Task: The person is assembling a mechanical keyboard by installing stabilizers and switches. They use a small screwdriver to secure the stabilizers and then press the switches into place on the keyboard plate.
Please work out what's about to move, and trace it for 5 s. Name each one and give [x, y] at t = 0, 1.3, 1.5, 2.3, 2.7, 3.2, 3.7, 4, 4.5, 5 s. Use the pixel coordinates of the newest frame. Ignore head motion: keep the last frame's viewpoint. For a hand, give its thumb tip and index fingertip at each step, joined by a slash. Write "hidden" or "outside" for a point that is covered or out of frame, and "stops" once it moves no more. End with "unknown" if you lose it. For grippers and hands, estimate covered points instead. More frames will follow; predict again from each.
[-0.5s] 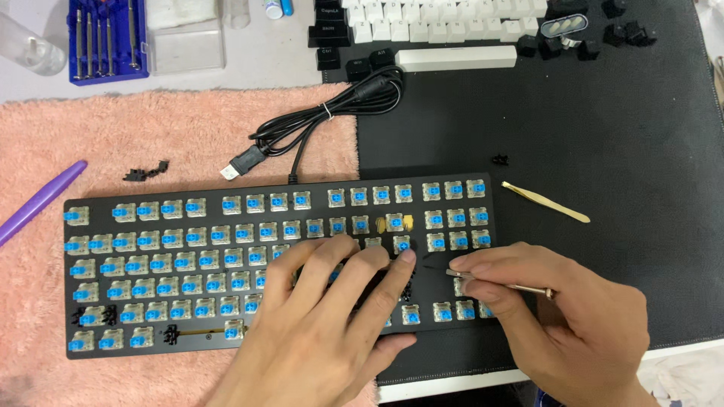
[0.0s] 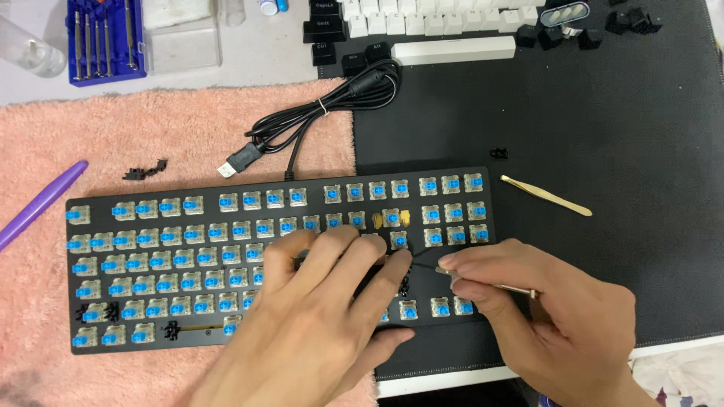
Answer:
small metal screwdriver: [476, 279] [467, 297] [457, 295] [425, 290] [422, 289] [417, 294] [429, 287] [499, 278] [460, 299] [464, 303]
left hand: [407, 332]/[400, 253] [403, 272]/[440, 182] [407, 274]/[441, 174] [405, 255]/[406, 206] [405, 251]/[394, 209] [401, 258]/[393, 220] [398, 235]/[419, 185] [371, 349]/[375, 265] [375, 353]/[403, 264] [375, 344]/[401, 263]
right hand: [462, 277]/[457, 272] [446, 285]/[448, 289] [438, 286]/[433, 282] [415, 283]/[408, 290] [419, 283]/[403, 292] [405, 307]/[392, 300] [428, 290]/[411, 288] [494, 268]/[467, 282] [461, 296]/[432, 305] [469, 296]/[419, 300]

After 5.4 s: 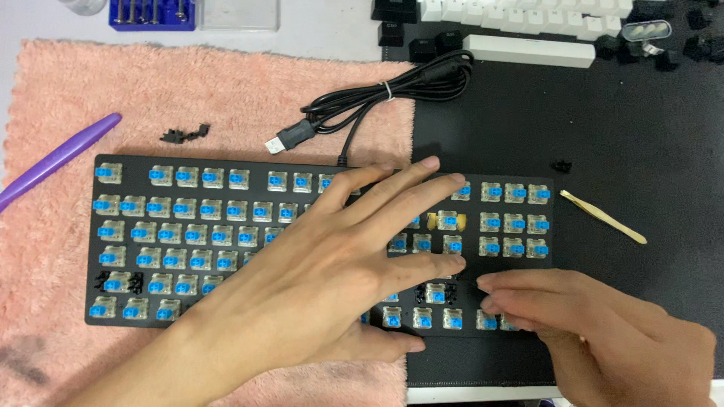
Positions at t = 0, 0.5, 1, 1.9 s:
small metal screwdriver: [528, 323] [532, 328] [525, 321] [512, 309]
left hand: [421, 346]/[464, 263] [420, 349]/[424, 265] [423, 346]/[425, 261] [423, 358]/[424, 274]
right hand: [513, 310]/[483, 306] [524, 343]/[493, 307] [476, 336]/[439, 311] [518, 319]/[469, 293]

